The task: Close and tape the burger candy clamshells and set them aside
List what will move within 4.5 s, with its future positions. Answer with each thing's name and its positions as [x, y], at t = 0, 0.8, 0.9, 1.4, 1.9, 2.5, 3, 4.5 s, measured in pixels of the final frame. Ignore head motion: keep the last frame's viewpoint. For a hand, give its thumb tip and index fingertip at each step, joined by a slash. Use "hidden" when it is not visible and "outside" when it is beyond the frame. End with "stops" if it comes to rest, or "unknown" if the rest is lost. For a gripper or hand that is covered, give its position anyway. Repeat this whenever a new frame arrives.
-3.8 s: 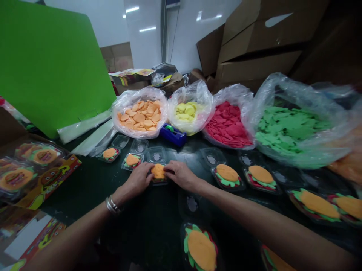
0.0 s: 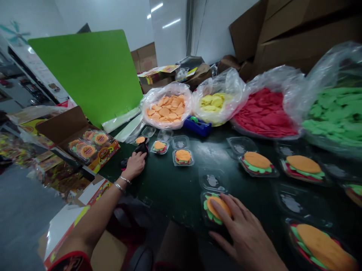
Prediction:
burger candy clamshell: [217, 209] [226, 225] [221, 221] [225, 226] [256, 209] [220, 191] [214, 180] [211, 192]
pink and black cloth: [137, 154] [215, 165] [207, 144] [204, 143] [217, 181] [116, 154] outside [236, 128]
left hand: [144, 161]/[147, 156] [218, 155]/[215, 151] [219, 141]/[215, 135] [215, 146]/[212, 140] [238, 203]/[247, 195] [118, 161]/[120, 156] outside [245, 116]/[245, 113]
right hand: [217, 225]/[211, 203] [222, 246]/[223, 215] [220, 251]/[215, 201] [224, 257]/[216, 208] [243, 224]/[241, 185] [206, 196]/[211, 176] [203, 192]/[209, 169] [206, 207]/[211, 174]

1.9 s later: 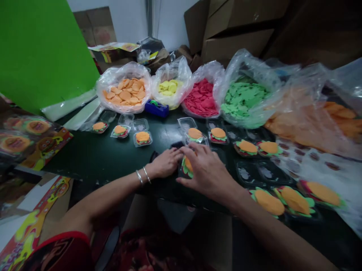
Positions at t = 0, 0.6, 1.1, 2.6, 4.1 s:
burger candy clamshell: [189, 166] [169, 160] [166, 154] [168, 161] [170, 160]
pink and black cloth: [169, 153] [67, 145] [178, 223] [181, 110] [181, 109]
left hand: [181, 165]/[187, 159] [70, 152]/[72, 146] [181, 229]/[187, 225] [188, 99]/[189, 97] [160, 158]/[163, 161]
right hand: [180, 176]/[179, 150] [161, 166]/[164, 150] [158, 163]/[163, 144] [159, 174]/[164, 149] [172, 173]/[178, 155]

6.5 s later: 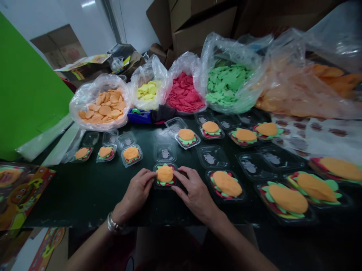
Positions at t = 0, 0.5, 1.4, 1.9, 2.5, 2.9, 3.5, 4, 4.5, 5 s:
burger candy clamshell: [165, 175] [167, 175] [167, 175] [166, 175] [169, 177] [170, 177] [165, 175] [166, 176] [165, 177] [168, 194]
left hand: [154, 178]/[161, 176] [162, 167]/[169, 165] [164, 179]/[167, 170] [165, 150]/[167, 140] [166, 180]/[174, 165] [163, 186]/[174, 177] [159, 181]/[160, 164] [157, 185]/[161, 165] [163, 167]/[158, 169] [165, 182]/[159, 182]
right hand: [175, 184]/[171, 171] [177, 185]/[172, 171] [176, 185]/[172, 172] [169, 191]/[175, 163] [167, 189]/[175, 165] [169, 190]/[175, 165] [165, 189]/[165, 164] [168, 189]/[166, 165] [168, 190]/[166, 166] [172, 211]/[169, 181]

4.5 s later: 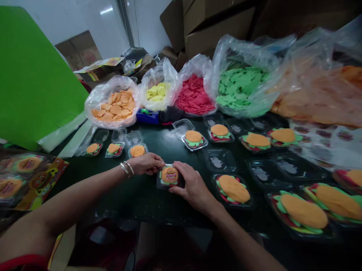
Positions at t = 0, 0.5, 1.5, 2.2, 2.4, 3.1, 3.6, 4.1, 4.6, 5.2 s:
burger candy clamshell: [169, 176] [171, 193] [175, 200] [172, 203] [172, 200] [169, 200] [169, 202] [168, 201] [171, 212] [172, 209]
left hand: [168, 166]/[163, 168] [169, 181]/[163, 180] [170, 212]/[177, 194] [164, 213]/[171, 192] [165, 211]/[172, 193] [167, 214]/[171, 193] [167, 214]/[173, 194] [157, 207]/[156, 209] [166, 223]/[163, 232] [161, 197]/[160, 200]
right hand: [172, 189]/[171, 165] [174, 210]/[173, 180] [183, 202]/[181, 182] [173, 189]/[183, 195] [172, 186]/[183, 190] [177, 214]/[183, 224] [169, 218]/[165, 190] [170, 218]/[167, 191] [175, 227]/[169, 201] [180, 227]/[169, 197]

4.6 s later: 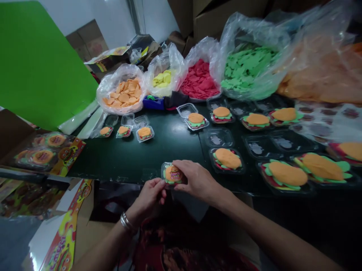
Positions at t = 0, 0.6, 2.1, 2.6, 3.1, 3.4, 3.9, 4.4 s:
burger candy clamshell: [173, 174] [174, 173] [175, 172] [176, 172] [172, 166] [172, 167] [166, 155] [165, 151]
left hand: [168, 179]/[165, 188] [165, 163]/[164, 167] [172, 162]/[170, 163] [175, 162]/[170, 162] [165, 157]/[165, 160] [164, 159]/[163, 164] [157, 146]/[160, 141] [156, 146]/[157, 144]
right hand: [175, 185]/[171, 167] [180, 187]/[171, 164] [179, 184]/[172, 162] [178, 185]/[172, 163] [182, 158]/[182, 158] [178, 155]/[181, 160] [171, 141]/[177, 146] [176, 154]/[181, 165]

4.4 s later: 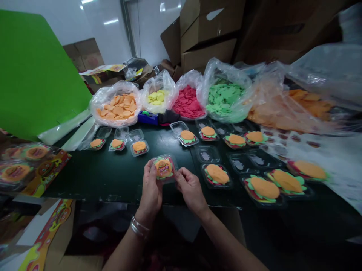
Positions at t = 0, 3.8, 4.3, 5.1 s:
burger candy clamshell: [164, 169] hidden hidden [137, 156]
pink and black cloth: [169, 118] [208, 95] [334, 99] hidden
right hand: [175, 172]/[179, 183] [202, 83]/[204, 83] [319, 94]/[319, 91] [150, 128]/[154, 121]

